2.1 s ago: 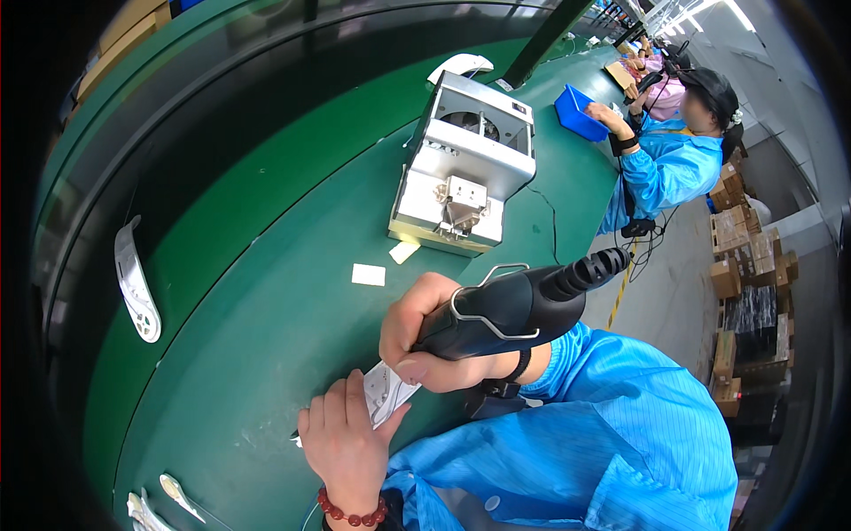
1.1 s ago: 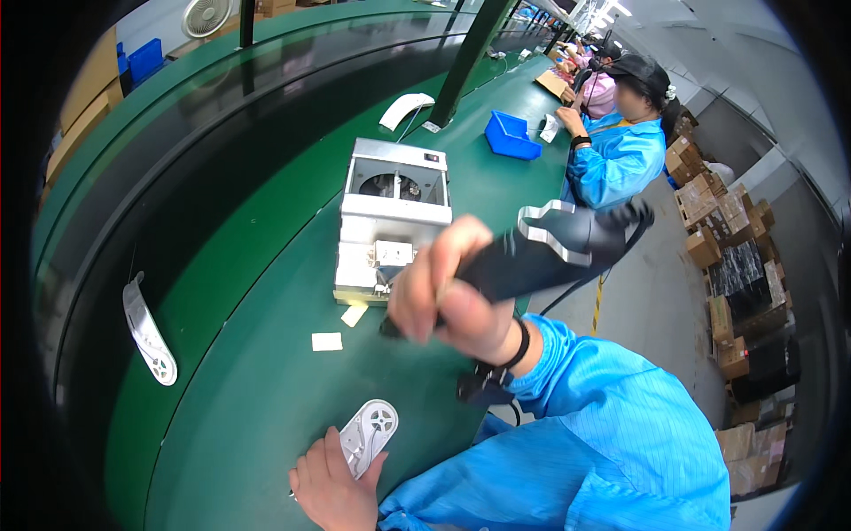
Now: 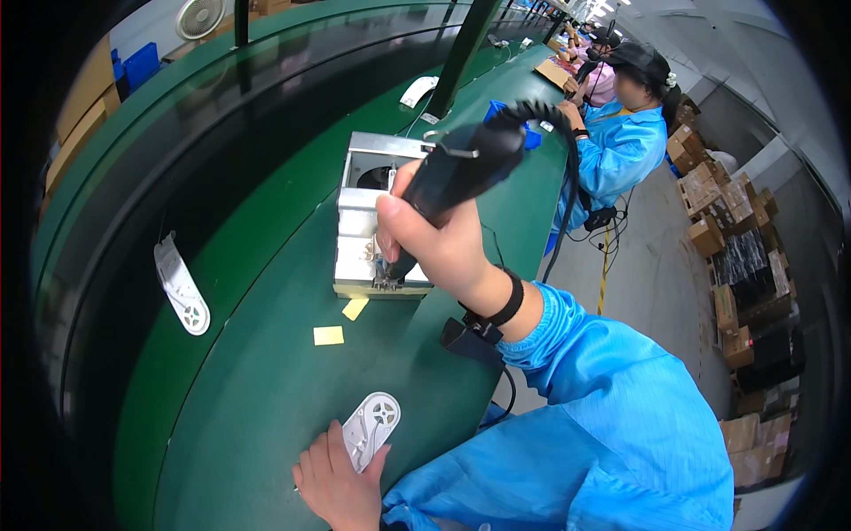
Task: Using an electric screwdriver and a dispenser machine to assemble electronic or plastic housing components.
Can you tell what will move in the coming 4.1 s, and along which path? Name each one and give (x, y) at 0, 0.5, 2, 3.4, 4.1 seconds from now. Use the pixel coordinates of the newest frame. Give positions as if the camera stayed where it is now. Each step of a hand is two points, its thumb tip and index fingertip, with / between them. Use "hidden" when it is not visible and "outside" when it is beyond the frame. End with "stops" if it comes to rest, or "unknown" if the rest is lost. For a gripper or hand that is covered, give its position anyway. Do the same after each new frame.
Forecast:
black electric screwdriver: (445, 179) (481, 371) (524, 218) (457, 306) (432, 406)
right hand: (381, 207)/(392, 203) (417, 434)/(409, 398) (442, 237)/(450, 216) (396, 347)/(395, 320) (373, 467)/(362, 439)

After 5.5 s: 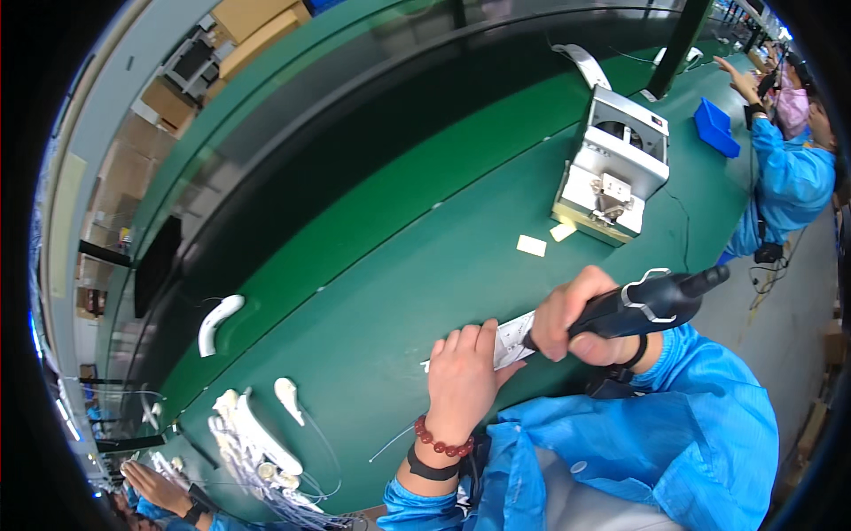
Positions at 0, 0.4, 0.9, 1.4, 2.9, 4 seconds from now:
black electric screwdriver: (622, 311) (553, 314) (545, 319) (601, 285) (653, 185) (613, 274)
white curved plastic housing with wire: (495, 345) (364, 183) (387, 167) stops
white curved plastic housing with wire: (215, 320) (215, 320) (223, 318) (327, 312) (512, 360) hidden
left hand: (511, 360)/(488, 322) (384, 200)/(372, 161) (244, 274)/(244, 265) (370, 342)/(356, 330) (523, 382)/(509, 342) unknown
right hand: (573, 347)/(569, 323) (520, 349)/(521, 338) (506, 367)/(509, 350) (558, 330)/(562, 314) (600, 198)/(608, 198) (536, 314)/(549, 263)

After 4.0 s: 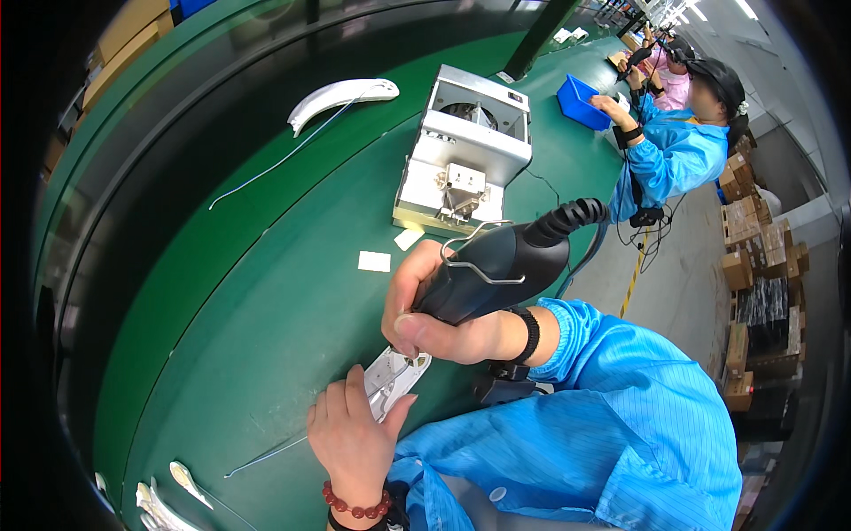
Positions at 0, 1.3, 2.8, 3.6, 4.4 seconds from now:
black electric screwdriver: (481, 276) (556, 227) (527, 319) (516, 333) (514, 342)
right hand: (395, 342)/(397, 278) (470, 265)/(466, 249) (446, 371)/(446, 346) (435, 387)/(435, 355) (436, 398)/(435, 371)

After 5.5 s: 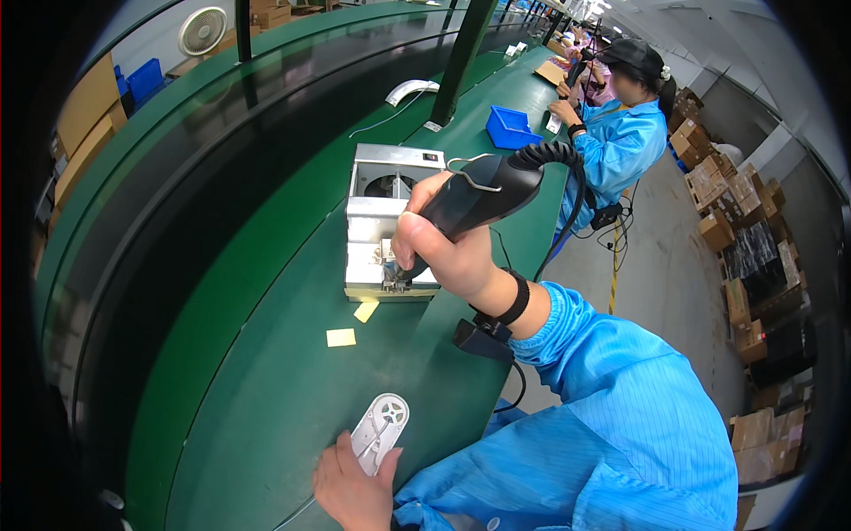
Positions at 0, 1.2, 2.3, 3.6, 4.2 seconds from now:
black electric screwdriver: (468, 202) (429, 404) (439, 417) (370, 364) (359, 409)
white curved plastic housing with wire: (372, 439) (358, 456) (358, 455) (177, 332) (256, 233)
white curved plastic housing with wire: hidden (124, 482) (124, 482) (124, 482) (114, 408)
left hand: (397, 450)/(348, 435) (394, 452)/(349, 437) (389, 453)/(347, 436) (216, 365)/(174, 338) (125, 405)/(121, 395)
right hand: (404, 223)/(414, 210) (374, 465)/(364, 433) (376, 473)/(374, 447) (355, 410)/(358, 405) (353, 464)/(350, 450)

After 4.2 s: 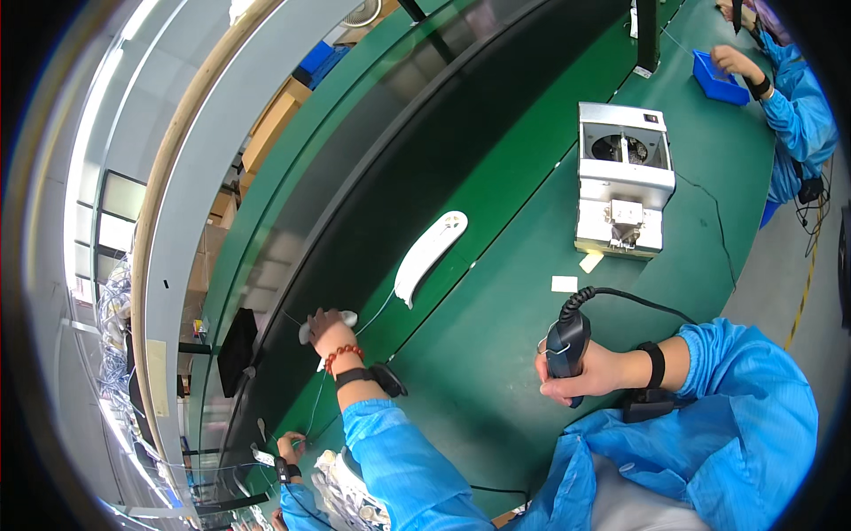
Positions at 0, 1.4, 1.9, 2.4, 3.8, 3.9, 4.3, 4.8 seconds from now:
black electric screwdriver: (566, 348) (698, 182) (684, 179) (660, 161) (588, 332) (584, 333) (575, 329) (661, 287)
white curved plastic housing with wire: (327, 323) (559, 399) (556, 398) (550, 402) (529, 412) (528, 412) (527, 411) (539, 406)
left hand: (338, 319)/(335, 311) (572, 405)/(543, 380) (564, 411)/(536, 376) (560, 413)/(530, 381) (556, 413)/(522, 385) (556, 414)/(521, 386) (555, 413)/(519, 386) (547, 412)/(518, 384)
right hand: (544, 394)/(547, 381) (635, 201)/(644, 198) (625, 196)/(634, 198) (609, 192)/(619, 198) (531, 367)/(540, 350) (527, 369)/(538, 352) (520, 366)/(534, 352) (582, 318)/(593, 304)

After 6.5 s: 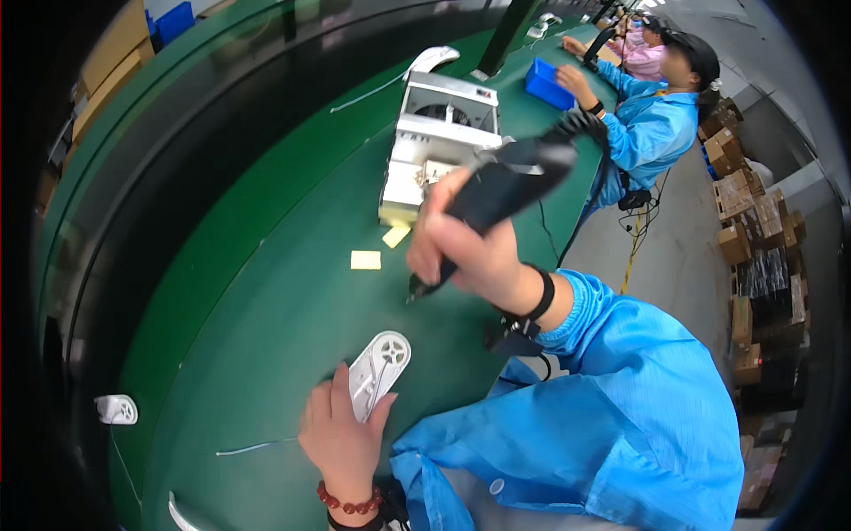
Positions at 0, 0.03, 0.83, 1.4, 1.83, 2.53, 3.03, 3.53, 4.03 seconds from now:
black electric screwdriver: (495, 196) (496, 216) (482, 318) (482, 325) (534, 128) (516, 117) (482, 241) (398, 318) (366, 313)
white curved plastic housing with wire: (370, 381) (371, 381) (368, 386) (369, 383) (371, 383) (371, 387) (374, 385) (368, 409) (366, 423)
left hand: (386, 402)/(340, 371) (387, 400)/(341, 368) (387, 404)/(343, 373) (392, 406)/(346, 376) (393, 407)/(346, 374) (395, 409)/(343, 378) (393, 406)/(346, 375) (396, 416)/(345, 387) (392, 431)/(340, 405)
right hand: (421, 226)/(430, 212) (424, 251)/(431, 229) (410, 377)/(419, 358) (418, 380)/(413, 342) (468, 129)/(478, 126) (451, 127)/(463, 121) (406, 287)/(412, 266) (344, 381)/(343, 356) (318, 381)/(318, 359)

